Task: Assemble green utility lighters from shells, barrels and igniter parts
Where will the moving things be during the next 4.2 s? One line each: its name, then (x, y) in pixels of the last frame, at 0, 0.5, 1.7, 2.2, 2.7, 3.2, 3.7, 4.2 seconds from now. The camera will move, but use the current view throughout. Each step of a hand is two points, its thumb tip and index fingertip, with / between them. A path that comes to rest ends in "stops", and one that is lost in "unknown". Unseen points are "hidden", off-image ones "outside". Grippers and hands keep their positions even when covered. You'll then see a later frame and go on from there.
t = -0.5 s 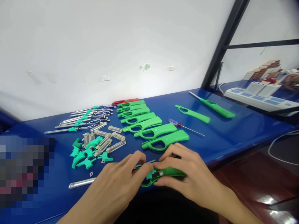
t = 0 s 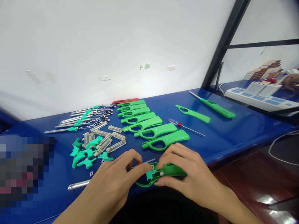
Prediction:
left hand: (120, 170)/(150, 167) (131, 166)/(149, 167) (140, 181)/(153, 172) (146, 177)/(153, 174) (141, 180)/(154, 172) (139, 179)/(153, 174) (143, 172)/(153, 178) (143, 172)/(150, 181)

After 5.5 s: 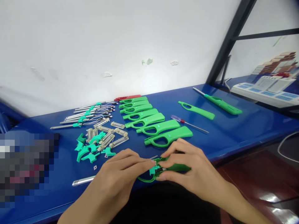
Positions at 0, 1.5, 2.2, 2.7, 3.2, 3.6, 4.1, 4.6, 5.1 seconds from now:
left hand: (138, 166)/(156, 164) (141, 172)/(158, 173) (137, 167)/(153, 178) (149, 174)/(158, 172) (149, 173)/(153, 173) (148, 173)/(157, 172) (136, 171)/(161, 167) (147, 168)/(158, 168) (145, 165)/(155, 168)

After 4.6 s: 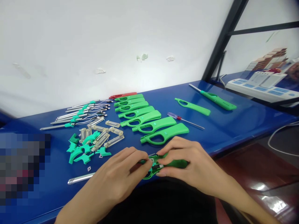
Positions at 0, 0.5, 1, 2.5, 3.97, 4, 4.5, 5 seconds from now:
left hand: (142, 167)/(154, 167) (141, 164)/(151, 167) (130, 164)/(152, 165) (127, 167)/(152, 160) (134, 172)/(150, 162) (134, 172)/(151, 163) (133, 178)/(150, 165) (134, 179)/(153, 166)
right hand: (157, 174)/(158, 168) (157, 174)/(159, 167) (158, 174)/(159, 167) (156, 168)/(157, 169) (158, 166)/(158, 166) (158, 166)/(158, 166) (159, 169)/(158, 171) (159, 170)/(158, 173)

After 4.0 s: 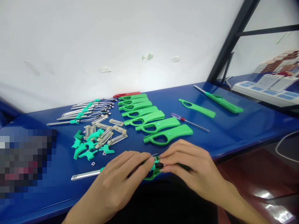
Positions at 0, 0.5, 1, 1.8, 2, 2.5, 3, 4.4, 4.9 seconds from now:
left hand: (137, 170)/(154, 162) (137, 176)/(154, 165) (138, 177)/(156, 165) (128, 161)/(154, 158) (130, 161)/(152, 158) (144, 170)/(154, 163) stops
right hand: (161, 166)/(161, 166) (162, 169)/(161, 171) (162, 170)/(162, 173) (165, 171)/(162, 172) (164, 171)/(163, 173) (164, 171)/(163, 174) (164, 170)/(163, 172) stops

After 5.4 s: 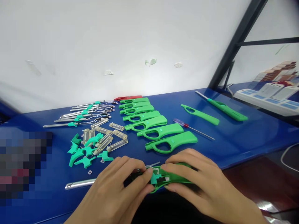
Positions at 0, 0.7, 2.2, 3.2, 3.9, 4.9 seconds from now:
partly assembled green lighter with metal barrel: (157, 176) (160, 178) (164, 177) stops
left hand: (142, 180)/(153, 176) (145, 189)/(164, 187) (156, 195)/(154, 190) (162, 194)/(164, 186) (160, 182)/(165, 178) (152, 179)/(157, 177)
right hand: (169, 185)/(162, 171) (167, 183)/(163, 171) (165, 188)/(174, 174) (165, 184)/(174, 173) (163, 187)/(174, 173) (163, 187)/(173, 173)

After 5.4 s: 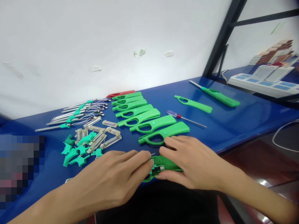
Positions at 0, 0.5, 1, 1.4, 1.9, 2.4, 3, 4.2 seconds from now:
left hand: (139, 167)/(151, 166) (138, 165)/(148, 166) (141, 165)/(148, 167) (143, 167)/(149, 167) (140, 167)/(148, 167) (141, 165)/(147, 168) (144, 170)/(149, 170) (139, 177)/(153, 169)

